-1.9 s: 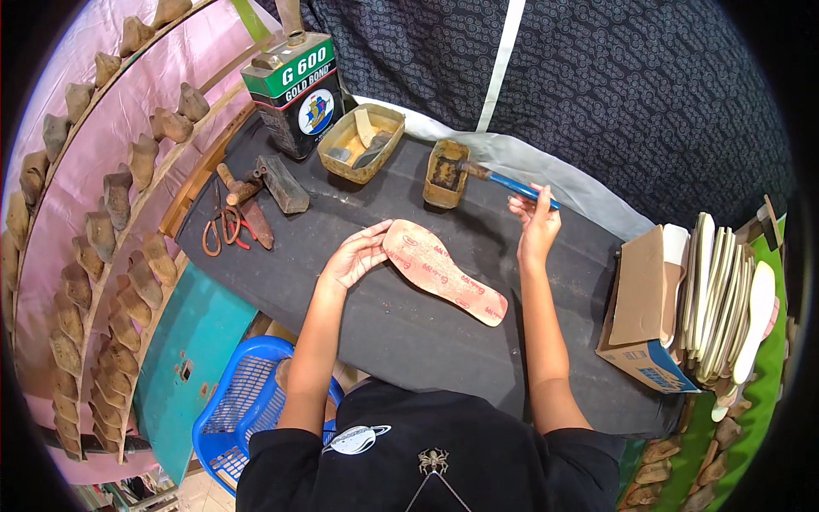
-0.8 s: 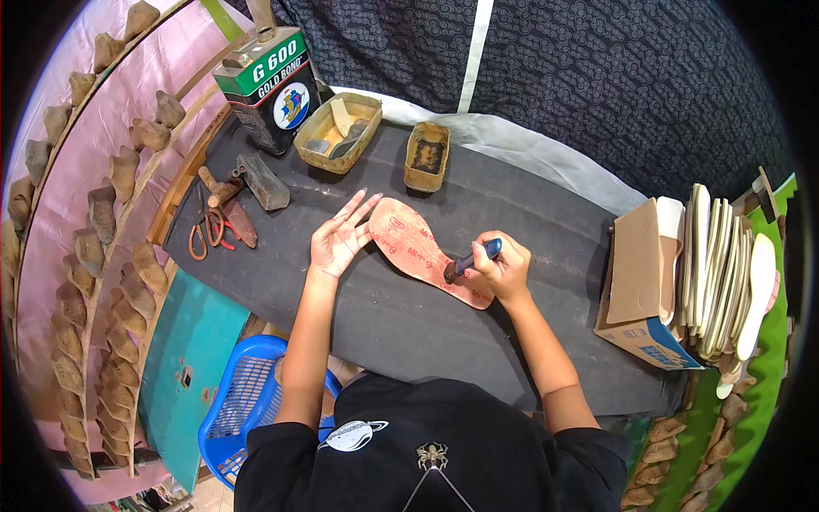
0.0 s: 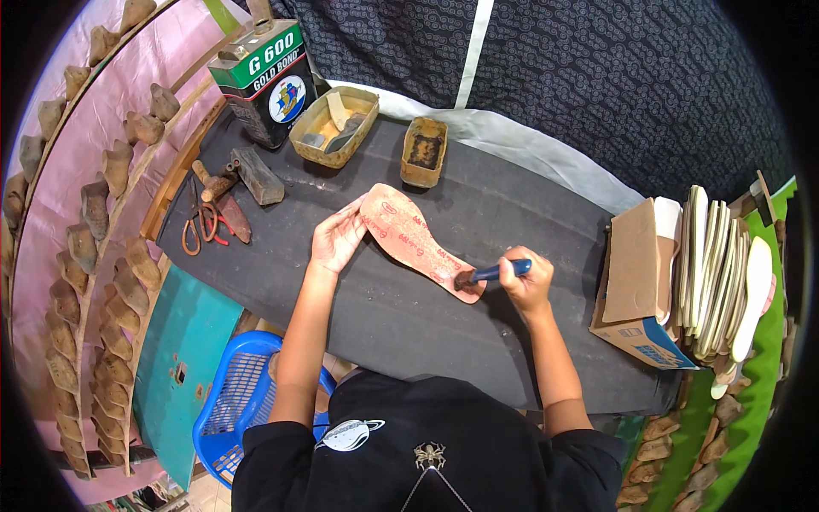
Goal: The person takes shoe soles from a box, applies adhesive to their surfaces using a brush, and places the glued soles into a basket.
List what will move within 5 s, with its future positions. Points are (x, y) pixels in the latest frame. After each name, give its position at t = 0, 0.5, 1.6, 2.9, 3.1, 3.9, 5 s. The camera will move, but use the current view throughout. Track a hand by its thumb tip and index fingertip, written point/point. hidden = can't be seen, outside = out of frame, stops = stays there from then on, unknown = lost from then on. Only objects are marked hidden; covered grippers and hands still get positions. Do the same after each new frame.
blue-handled glue brush: (493, 273) (477, 239) (484, 284) (494, 286) (515, 293) (515, 285) (523, 264)
left hand: (346, 209)/(369, 194) (347, 205)/(374, 200) (361, 216)/(373, 204) stops
right hand: (499, 258)/(508, 263) (495, 223)/(497, 233) (489, 273)/(498, 276) (509, 276)/(512, 279) (531, 281)/(531, 284) (526, 269)/(525, 276) (543, 241)/(537, 251)

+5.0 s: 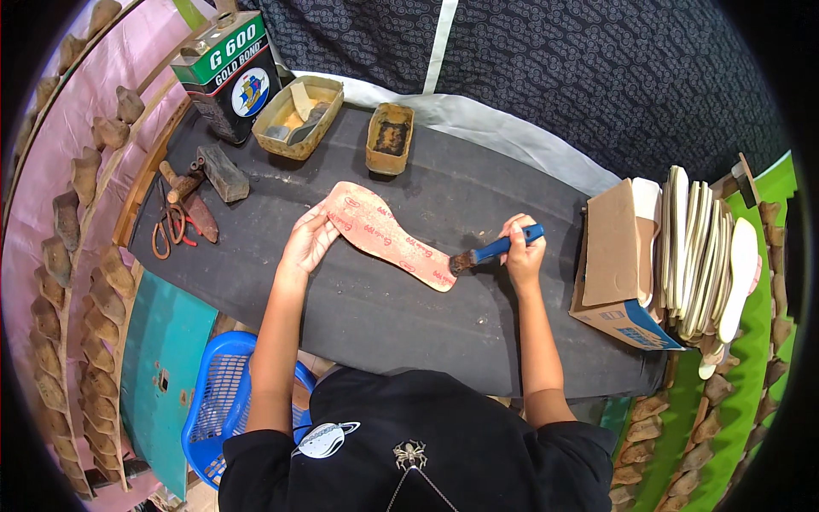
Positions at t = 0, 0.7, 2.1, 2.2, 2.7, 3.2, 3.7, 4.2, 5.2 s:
pink shoe sole with red print: hidden (388, 238) (389, 238) (388, 237) (391, 238) (388, 237) (387, 236) (382, 234) (333, 389)
blue-handled glue brush: (495, 248) (503, 249) (496, 267) (491, 264) (469, 171) (415, 130) stops
right hand: (515, 224)/(509, 234) (523, 225)/(518, 234) (509, 247)/(509, 256) (502, 248)/(504, 257) (512, 164)/(492, 168) (427, 124)/(426, 122) (422, 130)/(426, 121) (461, 188)/(471, 170) (434, 366)/(406, 380)

